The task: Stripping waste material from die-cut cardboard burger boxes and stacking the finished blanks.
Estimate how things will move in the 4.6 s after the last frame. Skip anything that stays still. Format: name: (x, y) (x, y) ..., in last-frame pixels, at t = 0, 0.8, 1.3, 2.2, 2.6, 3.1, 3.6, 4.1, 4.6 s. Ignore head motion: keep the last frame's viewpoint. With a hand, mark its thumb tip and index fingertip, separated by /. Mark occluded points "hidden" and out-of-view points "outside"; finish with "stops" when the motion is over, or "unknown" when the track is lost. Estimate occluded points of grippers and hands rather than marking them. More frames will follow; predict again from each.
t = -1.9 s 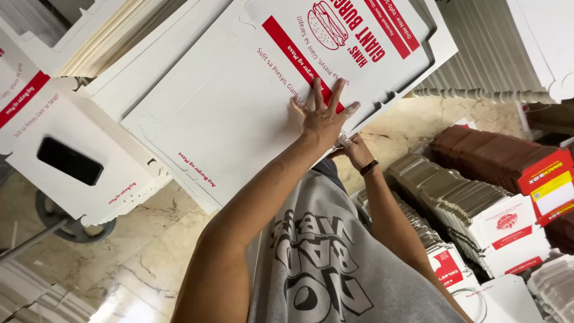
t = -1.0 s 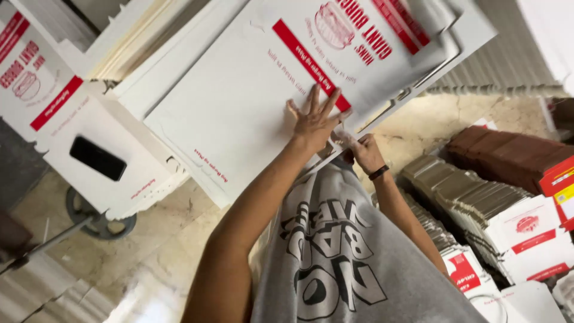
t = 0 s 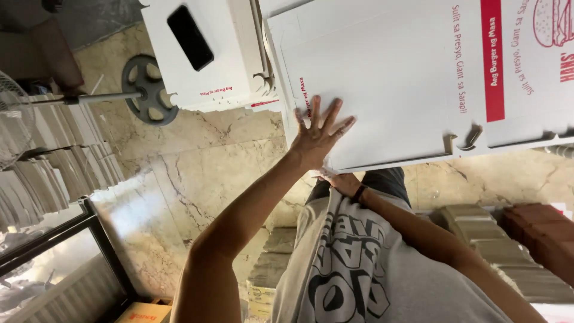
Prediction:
bunch of die-cut burger box blanks: (435, 76) (443, 72) (442, 69) (521, 72) outside (443, 69) (405, 64) (415, 68) (414, 66)
bunch of white cardboard waste frames: (457, 156) (462, 151) (455, 153) (525, 214) outside (438, 160) (408, 154) (417, 159) (419, 157)
left hand: (319, 149)/(353, 119) (328, 127)/(355, 115) outside (395, 8)/outside (143, 83)/(155, 62) (353, 153)/(346, 144) (321, 160)/(308, 154) (565, 79)/outside outside
right hand: (323, 176)/(318, 167) (308, 171)/(308, 174) (360, 170)/(370, 144) (400, 176)/(401, 164) outside outside outside outside outside

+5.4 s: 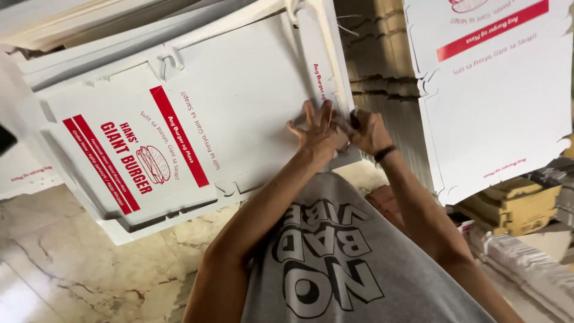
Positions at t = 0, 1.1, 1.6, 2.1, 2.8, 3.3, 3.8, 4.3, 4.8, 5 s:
left hand: (326, 150)/(335, 119) (322, 151)/(333, 121) (324, 152)/(335, 115) (328, 152)/(340, 113) (324, 149)/(334, 114) (309, 154)/(326, 114) (315, 143)/(319, 99) (317, 132)/(314, 107) (221, 183)/(233, 143) (220, 185)/(235, 142)
right hand: (342, 129)/(352, 131) (348, 147)/(353, 161) (341, 151)/(332, 164) (339, 153)/(356, 161) (343, 151)/(340, 172) (336, 152)/(327, 157) (338, 156)/(333, 167) (343, 157)/(335, 154) (229, 191)/(234, 192) (229, 188)/(229, 203)

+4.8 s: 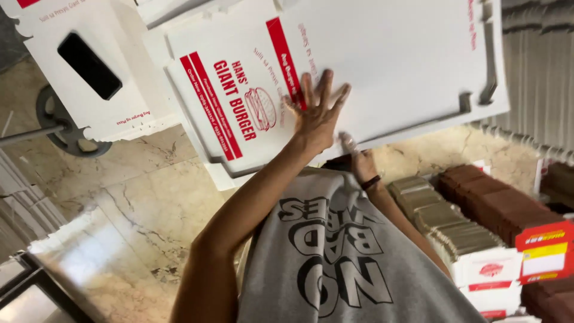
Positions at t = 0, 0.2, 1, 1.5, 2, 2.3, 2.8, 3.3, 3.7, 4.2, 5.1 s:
bunch of die-cut burger box blanks: (327, 63) (325, 72) (339, 64) (320, 77) (312, 79) (310, 81) (312, 77) (337, 59) stops
bunch of white cardboard waste frames: (350, 148) (349, 150) (345, 153) (339, 156) (342, 148) (340, 152) (346, 150) (344, 147) (321, 94) (341, 96) outside
left hand: (325, 136)/(347, 89) (325, 138)/(348, 88) (306, 118)/(309, 90) (178, 54)/(170, 34) (210, 135)/(193, 138) (218, 148)/(217, 156) (218, 152)/(217, 157) (195, 154)/(192, 156) (79, 119)/(70, 114) (76, 129)/(81, 142) outside
right hand: (342, 143)/(342, 146) (341, 140)/(336, 158) (346, 150)/(345, 141) (476, 94)/(474, 91) outside/(490, 7) (493, 9)/outside outside outside outside outside outside

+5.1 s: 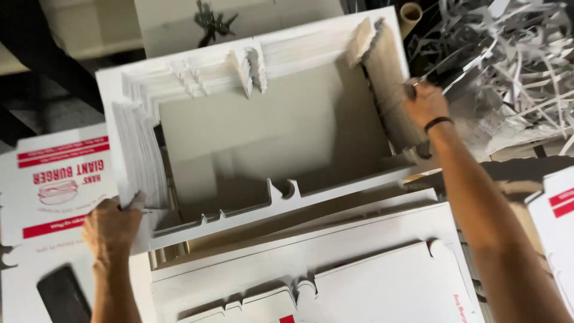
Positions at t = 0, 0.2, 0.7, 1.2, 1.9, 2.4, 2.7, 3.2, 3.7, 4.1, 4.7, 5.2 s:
bunch of die-cut burger box blanks: (345, 296) (345, 296) (345, 296) (345, 296) outside outside outside outside outside outside outside outside
bunch of white cardboard waste frames: (283, 202) (288, 206) (295, 204) (301, 221) (301, 221) hidden hidden hidden hidden hidden hidden hidden
left hand: (145, 193)/(123, 211) (131, 192)/(87, 197) (175, 246)/(174, 226) outside outside outside outside outside outside outside (567, 194)/(543, 176) outside/(556, 167)
right hand: (405, 92)/(406, 84) (420, 97)/(413, 91) (398, 189)/(398, 173) (465, 278)/(483, 252) outside outside outside outside outside outside outside outside

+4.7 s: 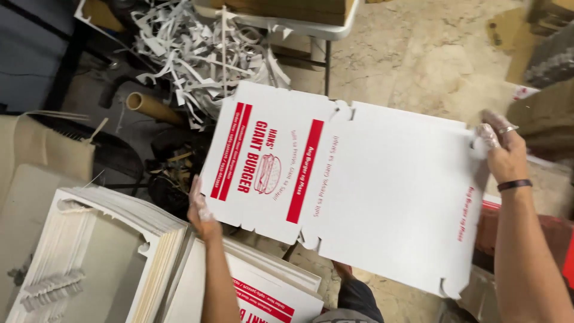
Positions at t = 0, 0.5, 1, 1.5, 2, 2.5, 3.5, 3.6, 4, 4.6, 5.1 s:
bunch of unstripped burger box sheets: (251, 301) (251, 301) (251, 301) (251, 301) (251, 301) (251, 301) (247, 315) (244, 312) (243, 319) outside outside
left hand: (195, 198)/(199, 184) (206, 185)/(197, 173) (199, 197)/(189, 187) (349, 276)/(348, 267) (370, 263)/(367, 267) outside outside outside outside outside outside
right hand: (480, 130)/(480, 127) (469, 131)/(469, 133) (479, 128)/(485, 125) (405, 132)/(417, 121) (399, 131)/(419, 131) (330, 257)/(323, 242) (323, 257)/(324, 253) (322, 252)/(324, 247) (327, 260)/(325, 257) (319, 277)/(313, 276) (305, 285)/(300, 280)

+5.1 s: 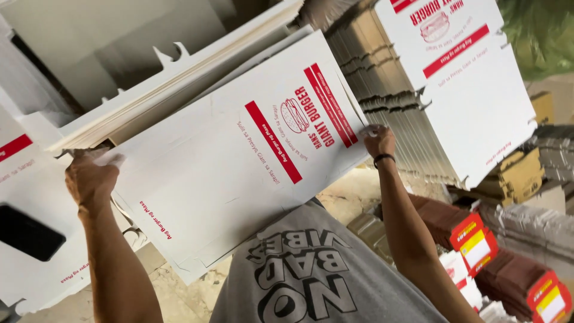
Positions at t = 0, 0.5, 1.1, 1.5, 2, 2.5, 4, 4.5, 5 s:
bunch of unstripped burger box sheets: (247, 154) (250, 155) (252, 154) (251, 155) (249, 152) (246, 147) (263, 141) (275, 164) (256, 172)
left hand: (117, 155)/(104, 153) (129, 157)/(111, 151) (130, 158)/(111, 151) (131, 157)/(108, 151) (181, 172)/(151, 165) (284, 208)/(301, 210) (220, 250)/(188, 251) (220, 285)/(212, 282) (264, 223)/(232, 226)
right hand: (365, 135)/(361, 131) (362, 130)/(371, 127) (376, 129)/(376, 129) (378, 129)/(378, 129) (372, 127)/(374, 119) (372, 129)/(384, 119) (371, 142)/(365, 128) (376, 157)/(373, 152) (383, 153)/(375, 152)

